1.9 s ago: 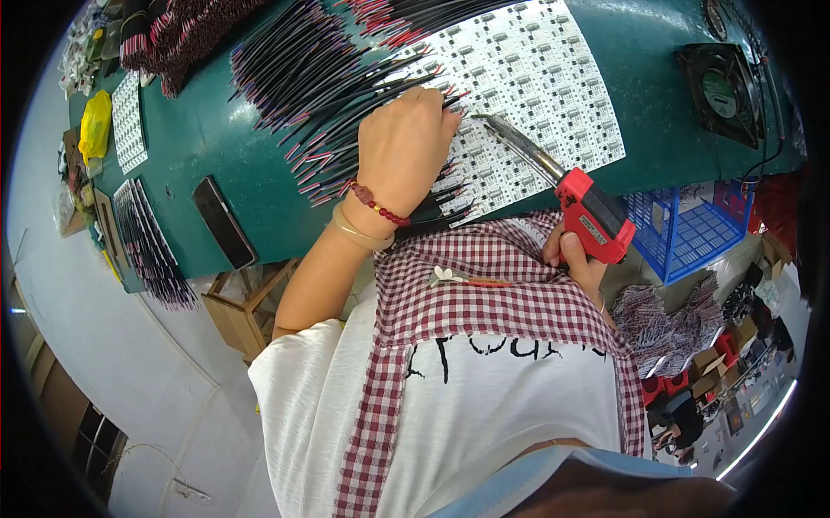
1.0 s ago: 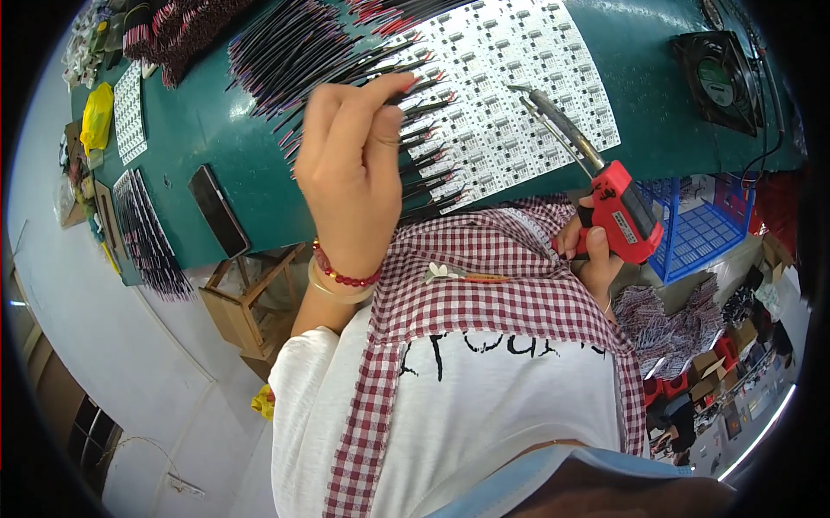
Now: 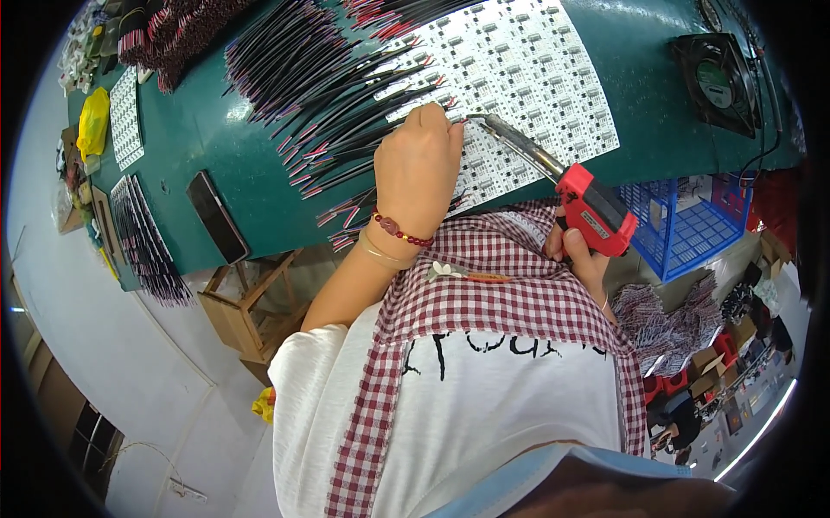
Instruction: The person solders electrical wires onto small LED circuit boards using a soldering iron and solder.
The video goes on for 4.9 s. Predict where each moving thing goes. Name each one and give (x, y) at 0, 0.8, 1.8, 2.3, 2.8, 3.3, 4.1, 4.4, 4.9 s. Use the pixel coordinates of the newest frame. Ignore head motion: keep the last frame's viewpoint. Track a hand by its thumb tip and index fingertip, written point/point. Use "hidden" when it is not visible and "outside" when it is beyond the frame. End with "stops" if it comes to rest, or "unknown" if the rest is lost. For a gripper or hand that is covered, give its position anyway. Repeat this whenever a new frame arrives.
right hand: (566, 229)/(559, 206) (567, 230)/(561, 233) (571, 236)/(564, 211) (565, 239)/(560, 227) (563, 241)/(557, 243) (565, 241)/(560, 230) (558, 245)/(553, 238) (562, 241)/(556, 238) (564, 239)/(557, 236)

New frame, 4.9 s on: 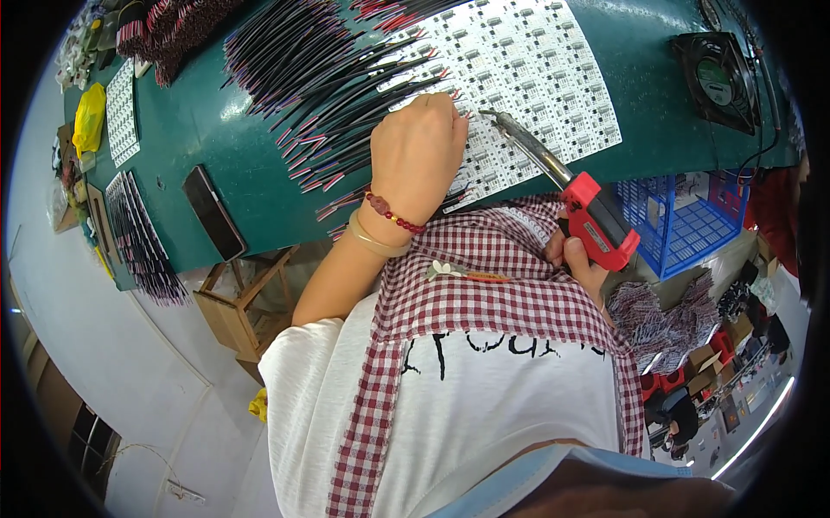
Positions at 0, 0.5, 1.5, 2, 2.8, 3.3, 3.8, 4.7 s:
red and black soldering gun: (582, 196) (577, 197) (585, 201) (613, 190) (672, 208) (681, 198) (613, 203) (581, 187)
left hand: (461, 120)/(446, 126) (462, 120)/(444, 127) (461, 119)/(444, 126) (329, 113)/(326, 111) outside outside (463, 140)/(448, 134) (464, 135)/(445, 135)
right hand: (566, 235)/(559, 231) (563, 238)/(556, 234) (566, 239)/(560, 230) (594, 229)/(586, 200) (648, 239)/(638, 205) (660, 234)/(647, 196) (602, 243)/(591, 216) (571, 230)/(564, 218)

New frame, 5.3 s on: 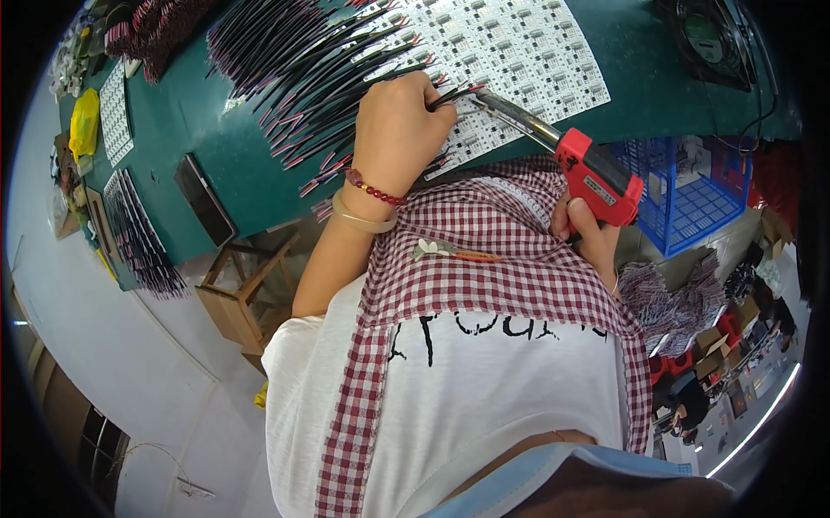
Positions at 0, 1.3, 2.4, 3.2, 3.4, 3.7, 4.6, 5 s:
red and black soldering gun: (576, 153) (581, 153) (583, 161) (582, 164) (577, 166) (580, 168) (583, 172) (573, 171)
right hand: (569, 200)/(560, 192) (573, 202)/(564, 179) (573, 209)/(565, 192) (575, 212)/(565, 190) (571, 212)/(563, 197) (571, 213)/(564, 205) (573, 216)/(565, 197) (560, 217)/(556, 207)

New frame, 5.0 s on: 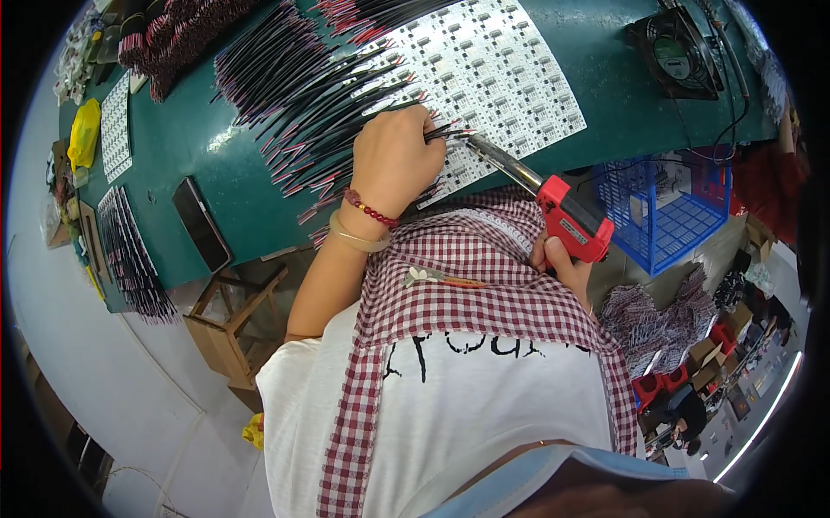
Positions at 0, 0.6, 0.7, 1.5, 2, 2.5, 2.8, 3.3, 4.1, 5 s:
red and black soldering gun: (555, 197) (554, 195) (554, 196) (571, 204) (627, 197) (657, 194) (669, 192) (679, 216) (675, 281) (651, 178)
small bunch of black wires with red and white leads: (432, 135) (433, 132) (434, 131) (437, 131) (405, 127) (407, 125) (395, 119) (301, 118) hidden hidden
right hand: (544, 241)/(540, 232) (544, 238)/(540, 225) (545, 238)/(540, 226) (557, 247)/(553, 237) (611, 237)/(601, 221) (640, 230)/(629, 208) (649, 228)/(638, 206) (655, 249)/(645, 225) (655, 303)/(646, 276) (646, 220)/(620, 192)

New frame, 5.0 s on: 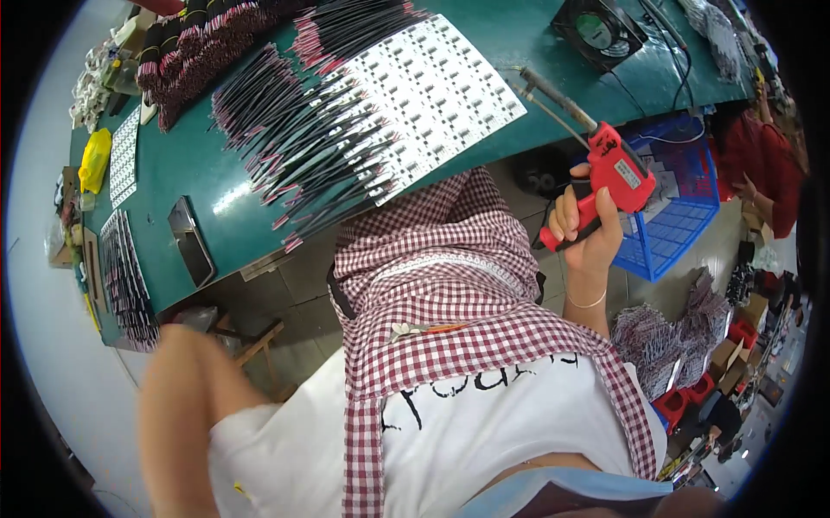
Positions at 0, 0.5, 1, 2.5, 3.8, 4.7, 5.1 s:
red and black soldering gun: (604, 145) (556, 192) (530, 198) (537, 201) (534, 214) (545, 218) (556, 218)
small bunch of black wires with red and white leads: hidden (382, 194) (395, 184) (393, 170) stops
left hand: (95, 404)/(81, 387) (394, 183)/(381, 178) (400, 183)/(391, 178) (398, 173)/(386, 173) (399, 174)/(389, 171) (402, 175)/(391, 172) (395, 169)/(390, 166)
right hand: (611, 189)/(578, 170) (568, 226)/(536, 212) (536, 237)/(517, 223) (539, 245)/(524, 225) (533, 254)/(521, 238) (538, 256)/(524, 238) (552, 256)/(536, 235)

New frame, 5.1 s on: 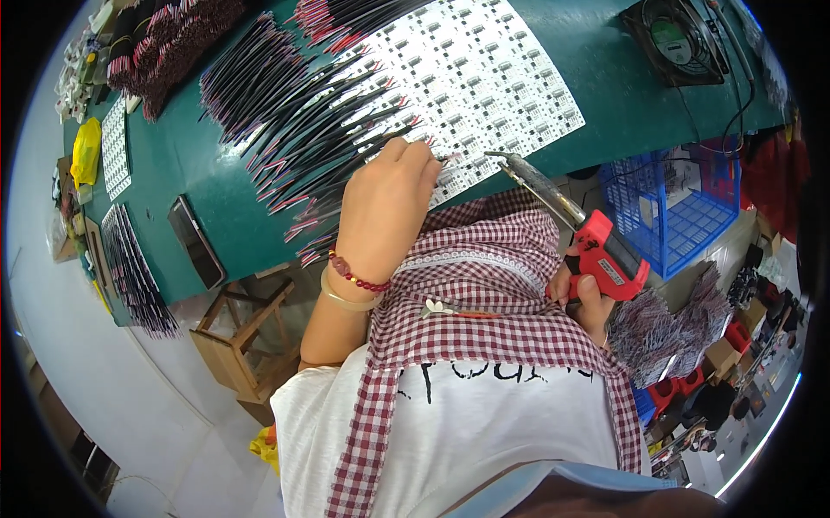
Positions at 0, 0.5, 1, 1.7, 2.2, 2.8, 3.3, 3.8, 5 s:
red and black soldering gun: (594, 234) (572, 240) (570, 239) (582, 240) (575, 241) (572, 242) (574, 245) (576, 248) (579, 250)
small bunch of black wires with red and white leads: (432, 163) (438, 191) (440, 186) stops
left hand: (429, 167)/(423, 164) (439, 190)/(430, 194) stops
right hand: (585, 277)/(570, 245) (570, 281)/(557, 255) (562, 284)/(554, 267) (574, 282)/(561, 264) (571, 284)/(559, 261) (567, 285)/(557, 269) stops

